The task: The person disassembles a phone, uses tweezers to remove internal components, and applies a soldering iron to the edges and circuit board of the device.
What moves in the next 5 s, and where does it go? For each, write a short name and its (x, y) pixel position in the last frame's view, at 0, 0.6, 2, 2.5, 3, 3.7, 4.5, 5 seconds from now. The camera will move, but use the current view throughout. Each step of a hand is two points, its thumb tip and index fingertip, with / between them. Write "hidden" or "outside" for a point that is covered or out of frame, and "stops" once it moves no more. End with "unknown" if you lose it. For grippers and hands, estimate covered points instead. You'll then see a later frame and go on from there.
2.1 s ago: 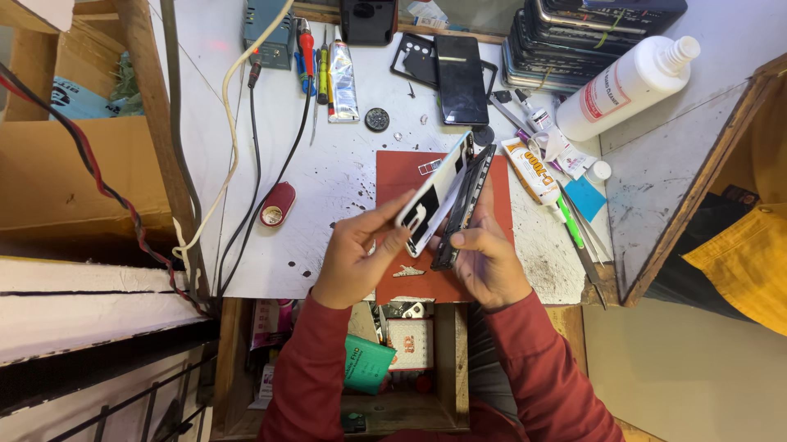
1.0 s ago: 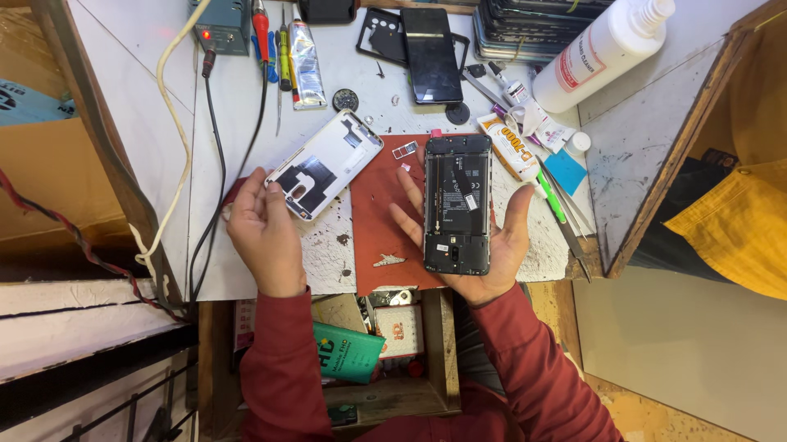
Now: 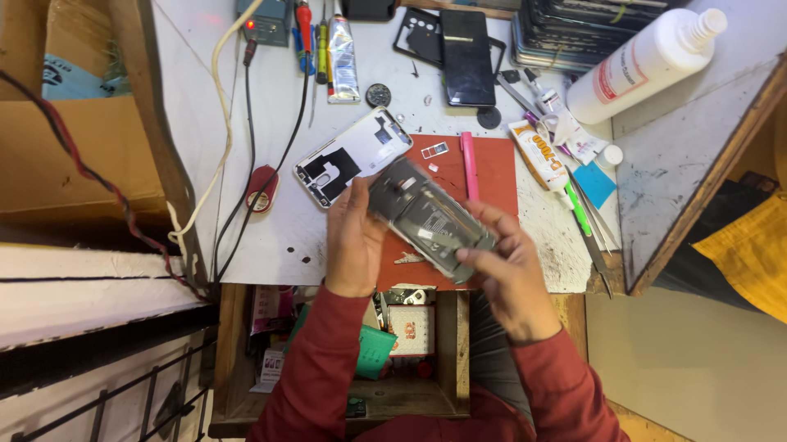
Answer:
black smartphone with exposed internals: (430, 221) (445, 220) (453, 224) (454, 224) (487, 239) (496, 225) (481, 237) (462, 245)
left hand: (364, 187)/(392, 178) (413, 220)/(424, 180) (412, 222)/(426, 183) (415, 224)/(429, 185) (404, 217)/(418, 177) (478, 283)/(437, 178) (463, 264)/(444, 188) (455, 260)/(444, 196)
right hand: (465, 259)/(471, 213) (442, 267)/(467, 201) (446, 275)/(483, 210) (444, 274)/(484, 210) (536, 257)/(444, 229) (543, 242)/(478, 203) (500, 271)/(463, 216) (453, 283)/(459, 217)

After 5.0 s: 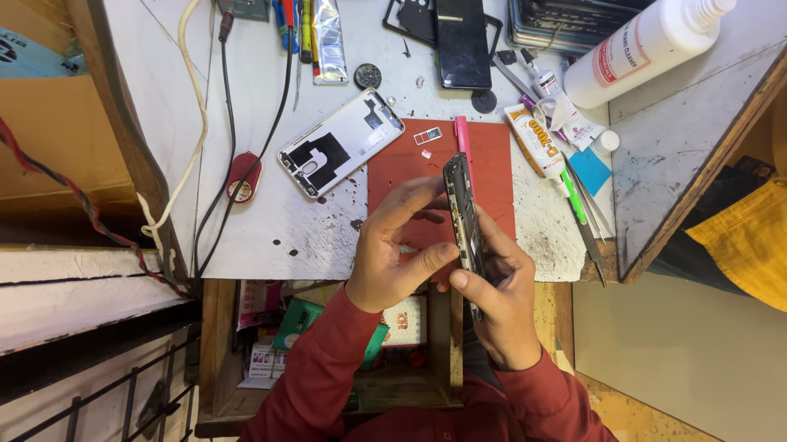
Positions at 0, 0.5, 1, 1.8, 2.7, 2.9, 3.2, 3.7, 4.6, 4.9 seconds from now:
black smartphone with exposed internals: (465, 233) (464, 233) (464, 237) (464, 242) (461, 247) (461, 248) (460, 247) (460, 248) (460, 247) (472, 247)
left hand: (458, 249)/(447, 181) (458, 254)/(445, 180) (459, 257)/(447, 183) (463, 268)/(445, 190) (460, 286)/(442, 197) (461, 286)/(442, 197) (460, 284)/(442, 198) (460, 280)/(441, 198) (460, 279)/(441, 197) (451, 271)/(442, 200)
right hand: (455, 274)/(462, 203) (456, 276)/(459, 203) (456, 279)/(458, 205) (458, 288)/(455, 211) (458, 304)/(437, 228) (460, 305)/(438, 225) (459, 302)/(437, 225) (459, 300)/(438, 220) (458, 301)/(440, 217) (490, 295)/(444, 258)

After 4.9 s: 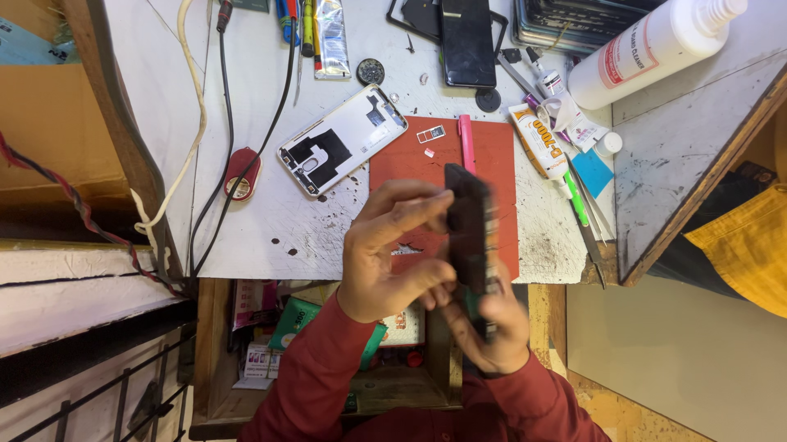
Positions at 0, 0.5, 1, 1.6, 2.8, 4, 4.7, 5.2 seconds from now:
black smartphone with exposed internals: (472, 248) (485, 243) (486, 243) (468, 238) (463, 239) (464, 253) (497, 238) (498, 238)
left hand: (452, 273)/(443, 199) (414, 232)/(423, 198) (413, 236)/(424, 199) (444, 249)/(448, 202) (448, 250)/(451, 213) (456, 284)/(449, 233) (459, 276)/(464, 272) (456, 275)/(462, 272)
right hand: (492, 298)/(443, 258) (539, 262)/(433, 224) (540, 261)/(433, 224) (436, 282)/(469, 203) (445, 281)/(463, 208) (455, 311)/(449, 220) (458, 298)/(519, 206) (459, 300)/(516, 208)

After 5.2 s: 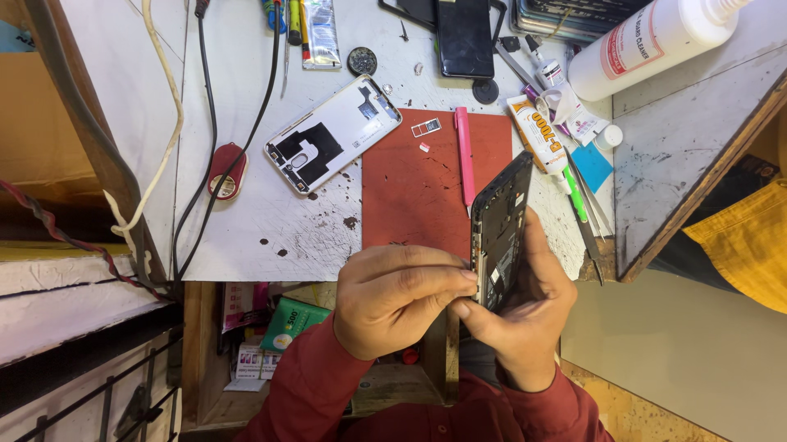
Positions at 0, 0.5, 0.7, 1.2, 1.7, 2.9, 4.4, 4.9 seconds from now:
black smartphone with exposed internals: (499, 236) (492, 239) (483, 246) (483, 246) (493, 242) (468, 260) (488, 248) (455, 223)
left hand: (456, 276)/(463, 273) (460, 280)/(462, 279) (470, 288)/(459, 280) (466, 288)/(464, 280) (460, 288)/(468, 281) (478, 305)/(465, 288) (457, 265)/(452, 254) (433, 222)/(430, 190)
right hand: (459, 300)/(517, 204) (460, 305)/(512, 207) (463, 316)/(483, 216) (460, 315)/(485, 215) (461, 305)/(515, 210) (474, 328)/(444, 243) (541, 275)/(440, 229) (438, 274)/(459, 204)

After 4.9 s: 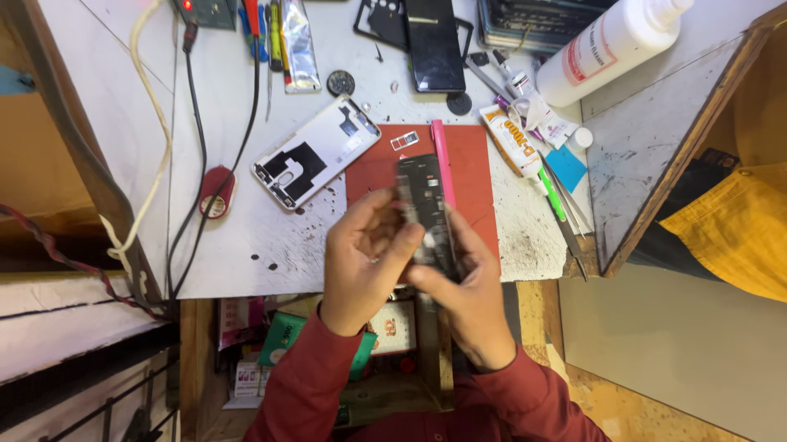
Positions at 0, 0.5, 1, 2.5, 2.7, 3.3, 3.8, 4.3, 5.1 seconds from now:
black smartphone with exposed internals: (427, 225) (386, 223) (409, 221) (400, 222) (398, 222) (403, 226) (385, 225) stops
pink utility knife: (443, 166) (456, 136) (440, 145) stops
purple precision screwdriver: (502, 101) (502, 101) (530, 119) (575, 133) (572, 148) (514, 186) (462, 167) (434, 174) (430, 165)
left hand: (405, 225)/(401, 195) (379, 204)/(371, 167) (431, 259)/(391, 170) (403, 246)/(388, 147) (423, 252)/(409, 169) (398, 208)/(399, 208) (378, 197)/(375, 184) (383, 200)/(380, 190) (391, 178)/(394, 177)
right hand: (413, 274)/(431, 207) (463, 169)/(474, 153) (532, 130)/(537, 115) (566, 142)/(563, 142) (558, 158)/(566, 150) (498, 197)/(546, 163) (445, 180)/(486, 153) (419, 181)/(434, 166) (420, 174)/(438, 154)

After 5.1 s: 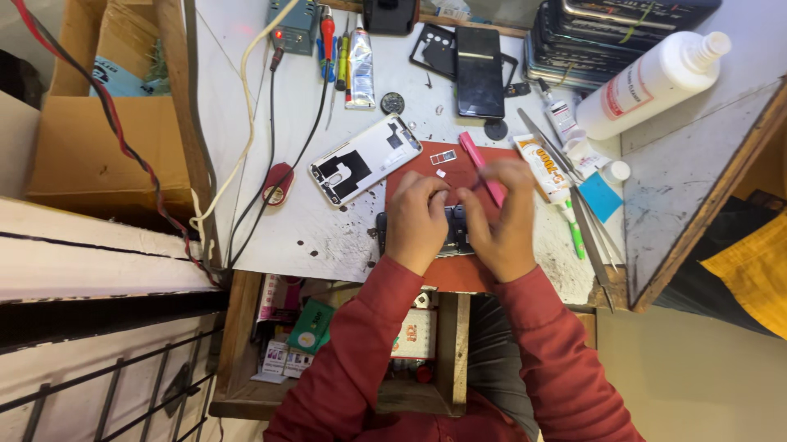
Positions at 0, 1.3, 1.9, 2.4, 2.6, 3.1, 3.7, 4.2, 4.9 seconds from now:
purple precision screwdriver: (480, 183) (532, 195) (545, 205) (515, 211) (497, 212) (497, 202) (501, 203) (532, 212) (501, 222)
left hand: (442, 192)/(444, 191) (465, 201)/(466, 197) (470, 208)/(471, 207) (466, 197)/(461, 200) (465, 200)/(462, 198) (465, 206)/(467, 199) (464, 212)/(470, 206) stops
right hand: (470, 189)/(489, 171) (517, 200)/(568, 188) (528, 206)/(582, 203) (498, 219)/(539, 200) (480, 219)/(501, 202) (499, 222)/(515, 197) (498, 219)/(523, 189) (511, 222)/(559, 197) (493, 227)/(512, 207)

